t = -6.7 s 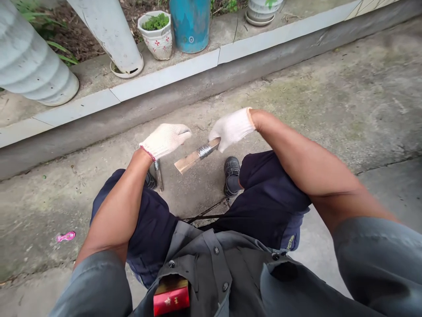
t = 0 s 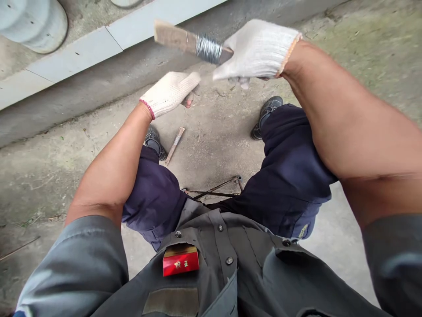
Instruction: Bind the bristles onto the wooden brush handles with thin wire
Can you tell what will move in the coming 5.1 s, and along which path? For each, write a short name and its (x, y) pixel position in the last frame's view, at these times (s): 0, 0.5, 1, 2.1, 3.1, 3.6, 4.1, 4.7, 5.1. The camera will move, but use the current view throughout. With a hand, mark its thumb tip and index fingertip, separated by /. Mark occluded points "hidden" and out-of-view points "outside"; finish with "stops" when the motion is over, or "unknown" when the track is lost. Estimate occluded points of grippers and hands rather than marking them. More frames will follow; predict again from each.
wire-wrapped wooden handle: (216, 53) (225, 95) (222, 63) (212, 69) (214, 106) (232, 56) (211, 97) (232, 71) (214, 78)
left hand: (205, 77)/(203, 97) (201, 92)/(200, 102) (207, 86)/(208, 98) (207, 86)/(207, 97) unknown
right hand: (219, 79)/(231, 80) (235, 96)/(239, 92) (227, 85)/(236, 81) (215, 89)/(221, 85) (219, 105)/(229, 108) (254, 68)/(251, 62) (224, 105)/(233, 100) (253, 71)/(252, 69) (219, 90)/(228, 86)

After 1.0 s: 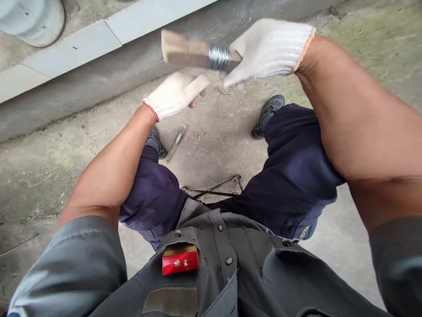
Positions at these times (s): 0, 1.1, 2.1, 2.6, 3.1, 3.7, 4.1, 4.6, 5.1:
wire-wrapped wooden handle: (224, 59) (215, 65) (215, 104) (235, 52) (213, 94) (234, 68) (216, 75) (234, 50) (218, 90)
right hand: (230, 82)/(239, 78) (217, 86)/(224, 82) (221, 103)/(231, 106) (257, 65)/(254, 58) (226, 102)/(235, 98) (256, 68)/(255, 66) (222, 87)/(231, 83) (253, 66)/(250, 58) (238, 97)/(240, 95)

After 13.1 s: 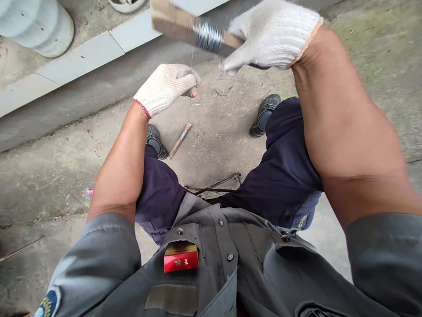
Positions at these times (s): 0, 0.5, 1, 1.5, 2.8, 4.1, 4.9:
wire-wrapped wooden handle: hidden (229, 75) (216, 33) (225, 61) (214, 90) (218, 18) (212, 56)
thin metal wire: (193, 58) (192, 56) (191, 54) hidden hidden (195, 48) hidden
left hand: (197, 81)/(203, 90) (191, 85)/(193, 98) (193, 75)/(199, 84) (191, 77)/(197, 86) (187, 78)/(189, 90) (198, 82)/(199, 97) (183, 76)/(184, 89)

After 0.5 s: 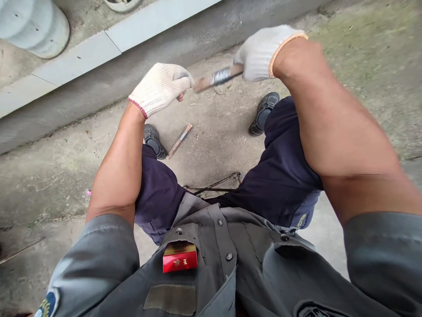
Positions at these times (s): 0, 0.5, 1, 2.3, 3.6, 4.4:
wire-wrapped wooden handle: (226, 74) (212, 32) (223, 60) (211, 89) (214, 17) (208, 55)
wooden stick with wire coil: (179, 141) (179, 141) (175, 139) (171, 139) (178, 139) (174, 139)
thin metal wire: (188, 55) (188, 53) hidden hidden (191, 47) hidden
left hand: (188, 85)/(190, 98) (190, 74)/(196, 84) (187, 77)/(194, 85) (184, 77)/(186, 90) (195, 82)/(196, 97) (180, 76)/(181, 89)
right hand: (247, 74)/(245, 73) (223, 70)/(234, 61) (253, 66)/(245, 64) (229, 96)/(236, 90) (228, 61)/(234, 53) (220, 80)/(231, 71)

